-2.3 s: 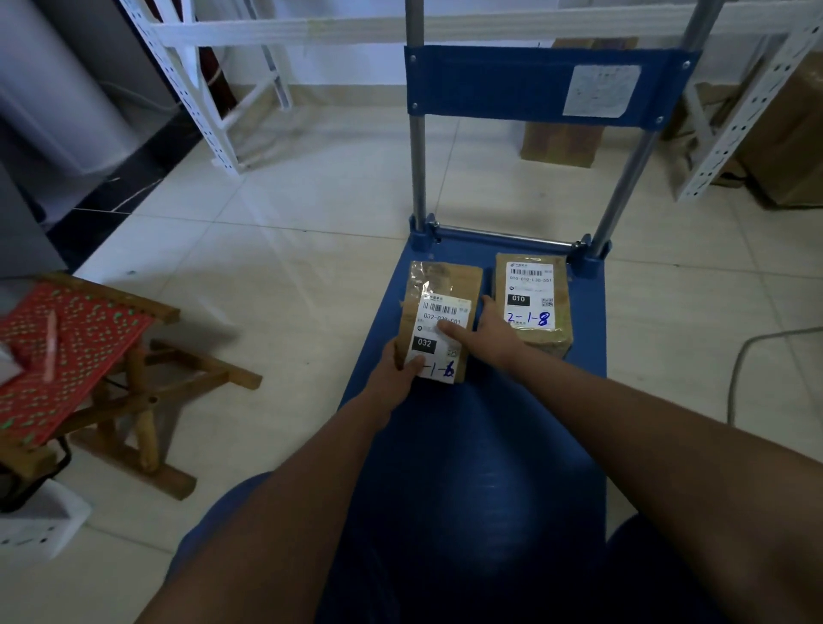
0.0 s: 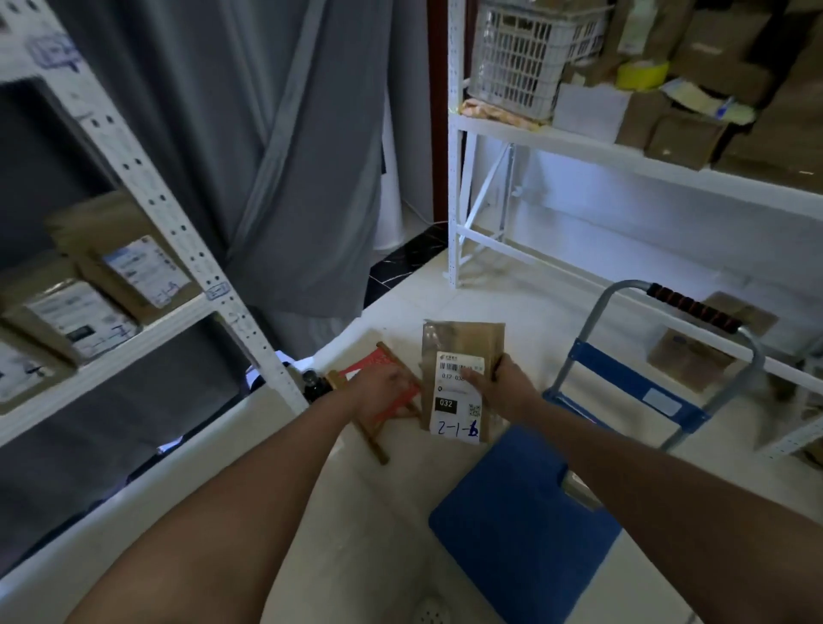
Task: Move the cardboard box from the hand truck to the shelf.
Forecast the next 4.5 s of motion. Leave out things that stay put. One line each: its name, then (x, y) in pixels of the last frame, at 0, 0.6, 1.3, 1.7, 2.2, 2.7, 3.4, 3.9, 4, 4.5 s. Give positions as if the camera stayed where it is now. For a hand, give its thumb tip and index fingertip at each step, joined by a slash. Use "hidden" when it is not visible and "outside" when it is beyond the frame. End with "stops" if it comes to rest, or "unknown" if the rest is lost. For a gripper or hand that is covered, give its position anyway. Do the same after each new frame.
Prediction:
small cardboard box with white label 032: (460, 382) (286, 461) outside outside outside outside hidden outside outside outside
left hand: (406, 386)/(407, 386) (219, 486)/(226, 479) outside outside outside outside unknown
right hand: (458, 368)/(479, 369) (285, 455)/(292, 447) outside outside outside outside outside outside outside outside

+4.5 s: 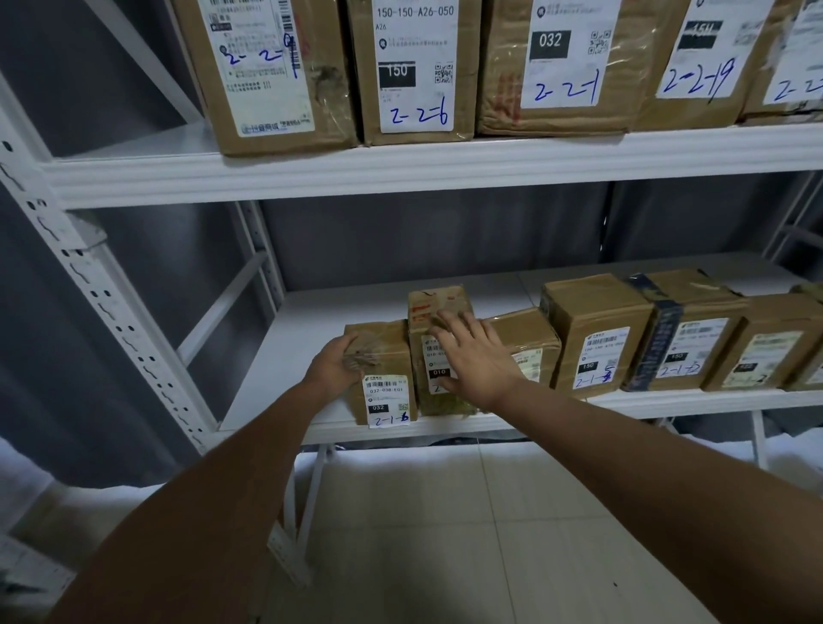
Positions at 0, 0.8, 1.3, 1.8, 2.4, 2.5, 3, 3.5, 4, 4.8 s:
left hand: (365, 377)/(359, 336) (434, 332)/(442, 294) (646, 393)/(667, 364) outside outside outside outside outside outside outside
right hand: (435, 375)/(430, 320) (477, 405)/(479, 349) (666, 471)/(674, 416) outside outside outside outside unknown

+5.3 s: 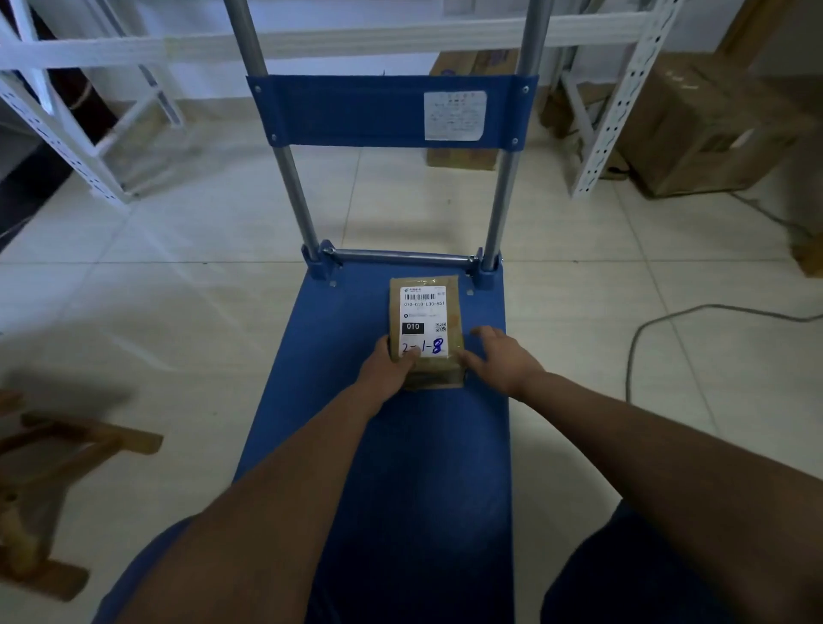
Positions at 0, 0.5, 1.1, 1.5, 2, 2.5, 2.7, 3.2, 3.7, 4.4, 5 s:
small cardboard box with white label 010, marked 2-1-8: (426, 331) (434, 347) (430, 369) (417, 340) (338, 219) hidden hidden hidden hidden hidden hidden
left hand: (420, 347)/(398, 337) (420, 381)/(409, 355) (411, 409)/(401, 374) (375, 348)/(362, 322) (172, 172)/(185, 169) unknown
right hand: (458, 352)/(472, 332) (446, 337)/(490, 322) (433, 364)/(440, 363) (415, 336)/(430, 325) (313, 170)/(373, 179) unknown

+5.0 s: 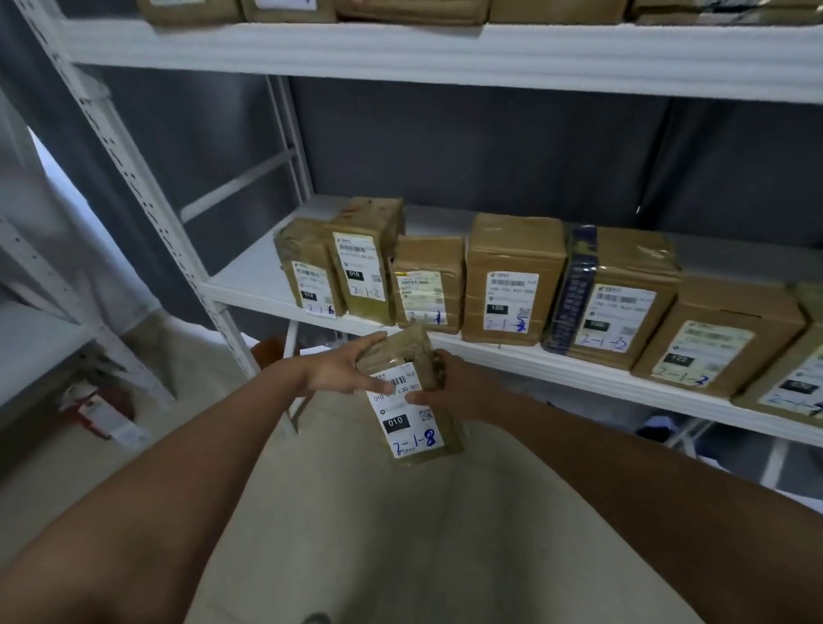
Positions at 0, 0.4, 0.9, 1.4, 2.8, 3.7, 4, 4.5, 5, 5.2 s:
small cardboard box with white label 010, marked 2-1-8: (408, 398) (281, 352) (217, 265) (252, 254) (253, 246) stops
left hand: (393, 390)/(386, 335) (270, 343)/(291, 296) (210, 268)/(217, 213) (244, 262)/(257, 209) (337, 253)/(350, 200) (350, 258)/(363, 211) (351, 258)/(366, 213) (408, 263)/(430, 215) (520, 282)/(550, 229) (509, 274)/(553, 229)
right hand: (406, 399)/(411, 368) (285, 348)/(320, 308) (279, 274)/(286, 244) (301, 254)/(309, 225) (384, 274)/(409, 233) (388, 284)/(410, 243) (397, 279)/(423, 239) (438, 278)/(472, 241) (590, 298)/(623, 246) (600, 295)/(627, 246)

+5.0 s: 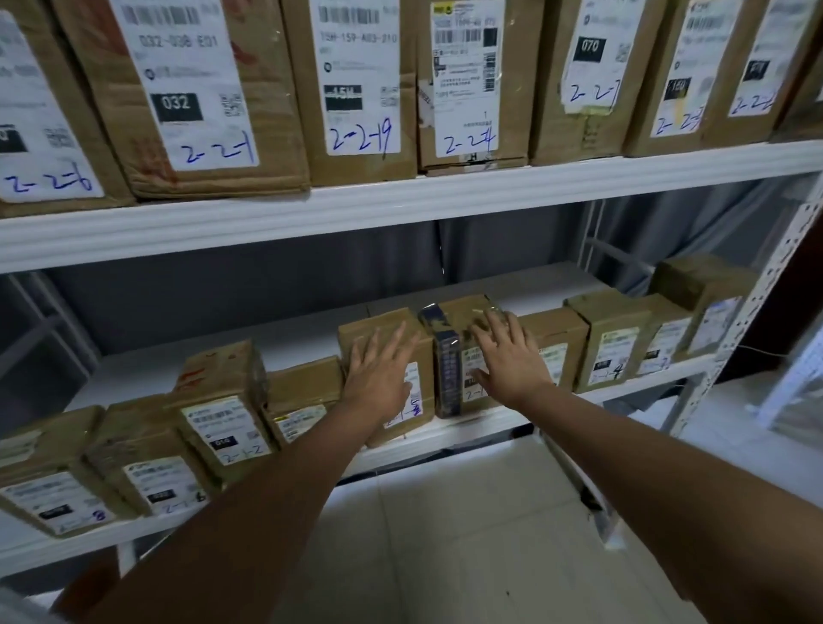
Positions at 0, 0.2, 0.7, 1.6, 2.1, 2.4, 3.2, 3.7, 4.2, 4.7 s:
left hand: (409, 377)/(414, 324) (394, 373)/(414, 322) (366, 370)/(408, 330) (376, 374)/(408, 331) (363, 335)/(380, 295) (259, 295)/(279, 248) (92, 256)/(102, 188) (27, 281)/outside (3, 285)/outside (61, 299)/(27, 204)
right hand: (469, 367)/(472, 318) (473, 361)/(471, 316) (471, 364)/(469, 325) (475, 367)/(473, 321) (417, 342)/(412, 296) (308, 290)/(301, 240) (229, 226)/(219, 160) (193, 248)/(180, 180) (177, 257)/(170, 191) (188, 263)/(184, 197)

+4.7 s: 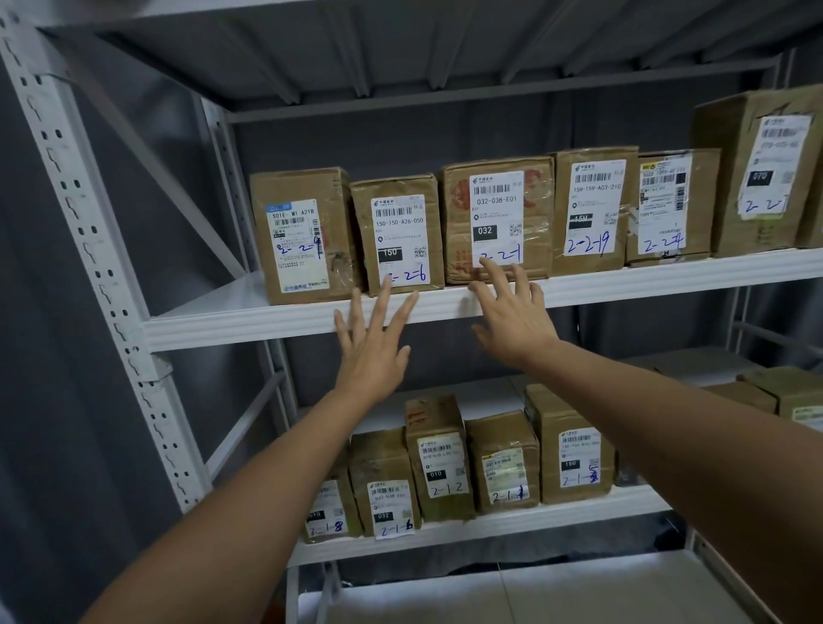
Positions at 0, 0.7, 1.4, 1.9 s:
left hand: (403, 344)/(413, 288) (610, 343)/(646, 291) (698, 319)/(730, 268) (706, 318)/(738, 268)
right hand: (475, 324)/(475, 284) (678, 327)/(684, 281) (748, 300)/(750, 248) (747, 300)/(746, 250)

